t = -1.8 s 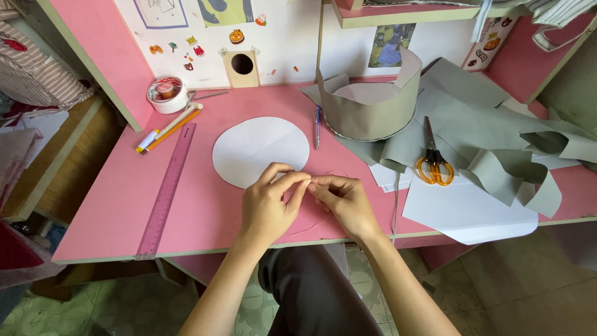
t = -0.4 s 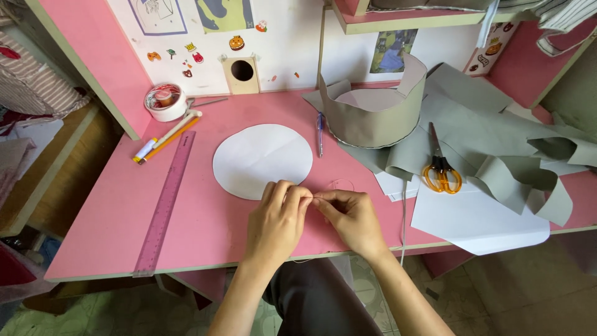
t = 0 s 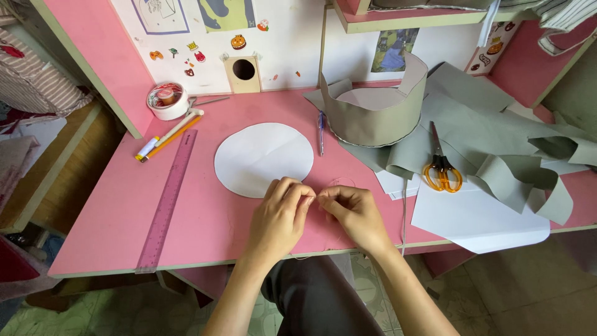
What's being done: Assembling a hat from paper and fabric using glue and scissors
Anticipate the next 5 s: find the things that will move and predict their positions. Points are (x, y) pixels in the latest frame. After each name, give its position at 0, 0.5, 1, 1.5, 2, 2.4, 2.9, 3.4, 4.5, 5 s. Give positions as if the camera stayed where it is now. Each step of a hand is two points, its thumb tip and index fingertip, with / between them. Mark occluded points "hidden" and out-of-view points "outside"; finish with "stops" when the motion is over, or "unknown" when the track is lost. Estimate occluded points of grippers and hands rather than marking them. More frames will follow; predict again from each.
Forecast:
left hand: (310, 199)/(308, 200) (314, 204)/(314, 196) (312, 202)/(310, 203) (311, 200)/(311, 201) (304, 199)/(308, 200) (307, 202)/(309, 183) (304, 197)/(306, 198) (307, 200)/(309, 200) (311, 204)/(311, 202) (304, 204)/(306, 204)

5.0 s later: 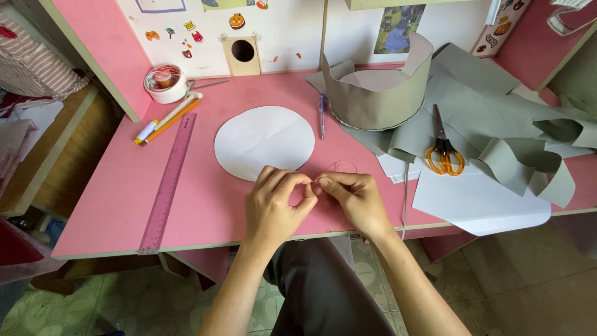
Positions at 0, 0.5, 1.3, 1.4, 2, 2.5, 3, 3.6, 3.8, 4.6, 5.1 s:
orange-handled scissors: (443, 146) (443, 146) (443, 146) (443, 146) (443, 146) (449, 144) (467, 157) (413, 267) (412, 269) (466, 213) (401, 258)
thin pale sewing thread: (314, 181) (316, 181) (324, 173) (326, 172) (350, 172) (339, 177) (330, 195) (379, 227) (380, 231) (382, 233) (366, 225)
left hand: (305, 185)/(306, 184) (307, 184)/(309, 185) (320, 174)/(325, 167) (325, 174)/(326, 166) (352, 177)/(352, 170) (339, 181)/(339, 175) (327, 191)/(330, 193) (380, 223)/(387, 232) (384, 225)/(390, 235) (384, 227)/(385, 234) (370, 220)/(373, 228)
right hand: (320, 179)/(312, 178) (321, 179)/(314, 183) (323, 174)/(315, 177) (326, 175)/(317, 179) (353, 181)/(339, 177) (446, 164)/(456, 161) (462, 177)/(472, 169) (419, 292)/(391, 264) (411, 291)/(389, 255) (451, 224)/(453, 206) (397, 282)/(374, 250)

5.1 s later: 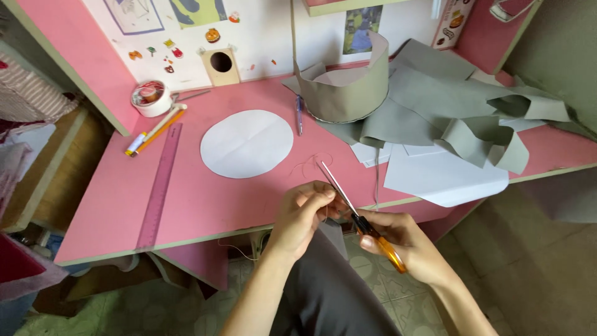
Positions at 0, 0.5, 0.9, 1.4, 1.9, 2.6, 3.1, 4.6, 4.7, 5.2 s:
orange-handled scissors: (363, 224) (360, 224) (359, 226) (430, 143) (388, 136) (396, 148) stops
thin pale sewing thread: (330, 199) (331, 200) (331, 200) (321, 194) (279, 192) (252, 192) (260, 186) (333, 212) (328, 210) (315, 208)
left hand: (333, 193)/(336, 200) (333, 193)/(336, 199) (332, 193)/(337, 200) (322, 191)/(325, 192) (279, 189)/(282, 193) (251, 191)/(241, 206) (261, 188)/(258, 191) (337, 218)/(338, 216) (329, 216)/(331, 214) (309, 212)/(312, 220)
right hand: (357, 242)/(339, 220) (355, 243)/(340, 218) (352, 245)/(339, 223) (414, 157)/(448, 143) (372, 148)/(369, 145) (315, 162)/(318, 160) (322, 177)/(322, 172) (333, 186)/(325, 189) (329, 191)/(315, 197) (337, 184)/(330, 192)

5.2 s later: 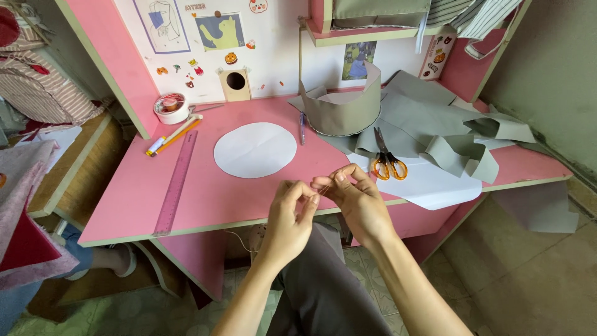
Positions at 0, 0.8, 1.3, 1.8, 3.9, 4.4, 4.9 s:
gray hat body with white lining: (341, 108) (341, 108) (341, 108) (341, 108) (332, 92) (285, 70) (318, 64)
thin pale sewing thread: (319, 192) (345, 165) (352, 146) (424, 133) hidden hidden hidden
thin red thread: hidden hidden hidden hidden (281, 151) (252, 122) (253, 120)
left hand: (314, 195)/(316, 202) (319, 197)/(311, 178) (345, 199)/(347, 207) (282, 206)/(290, 217) unknown
right hand: (337, 173)/(332, 179) (350, 162)/(346, 164) (356, 142)/(350, 143) (425, 131)/(420, 132) (352, 80)/(354, 81) (325, 84)/(323, 84) (378, 91)/(374, 88)

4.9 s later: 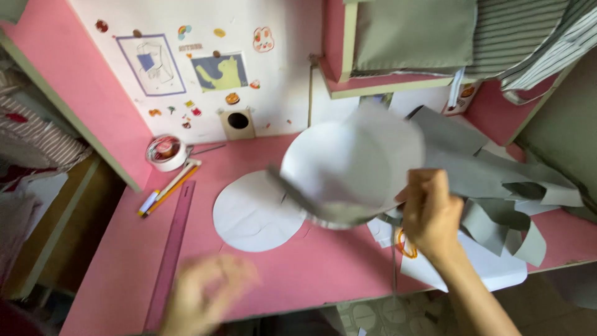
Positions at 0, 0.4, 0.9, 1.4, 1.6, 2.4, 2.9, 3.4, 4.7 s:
white and gray oval cutout: (257, 211) (263, 211) (196, 158) (218, 161) (220, 164) (324, 233) (336, 252) (322, 211) (326, 211)
gray hat body with white lining: (347, 170) (385, 164) (334, 194) (328, 227) (339, 263) stops
thin red thread: (261, 229) (251, 233) (221, 243) hidden hidden hidden hidden hidden hidden
left hand: (247, 275)/(255, 282) (248, 215)/(212, 199) (178, 168)/(171, 180) (197, 177)/(196, 187) (196, 184)/(192, 179) (358, 273)/(359, 231) (314, 299)/(333, 247) (279, 216)/(275, 199) (348, 251)/(364, 249)
right hand: (419, 184)/(415, 181) (440, 173)/(437, 170) (398, 196)/(393, 192) (384, 196)/(375, 196) (358, 244)/(351, 237) (366, 262)/(349, 256) (407, 221)/(398, 228) (402, 217)/(396, 224) (427, 232)/(414, 229)

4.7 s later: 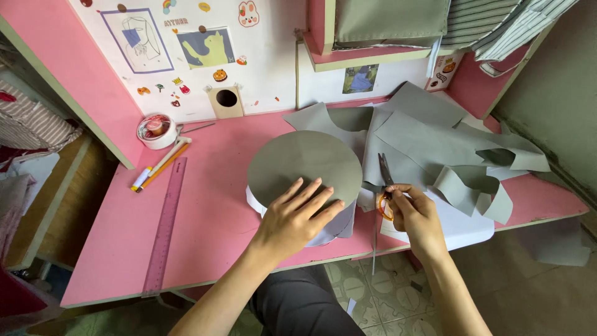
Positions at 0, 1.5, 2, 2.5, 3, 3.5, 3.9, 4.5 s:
white and gray oval cutout: (304, 171) (299, 165) (314, 192) (316, 210) (316, 210) (316, 210) (319, 209) (211, 144)
gray hat body with white lining: (312, 224) (312, 224) (349, 218) (323, 195) (328, 205) stops
left hand: (325, 207)/(339, 204) (311, 207)/(327, 205) (353, 223)/(387, 211) (378, 209)/(378, 200) (395, 211)/(396, 208) (386, 219)/(397, 183) (334, 242)/(350, 221) (169, 177)/(172, 153)

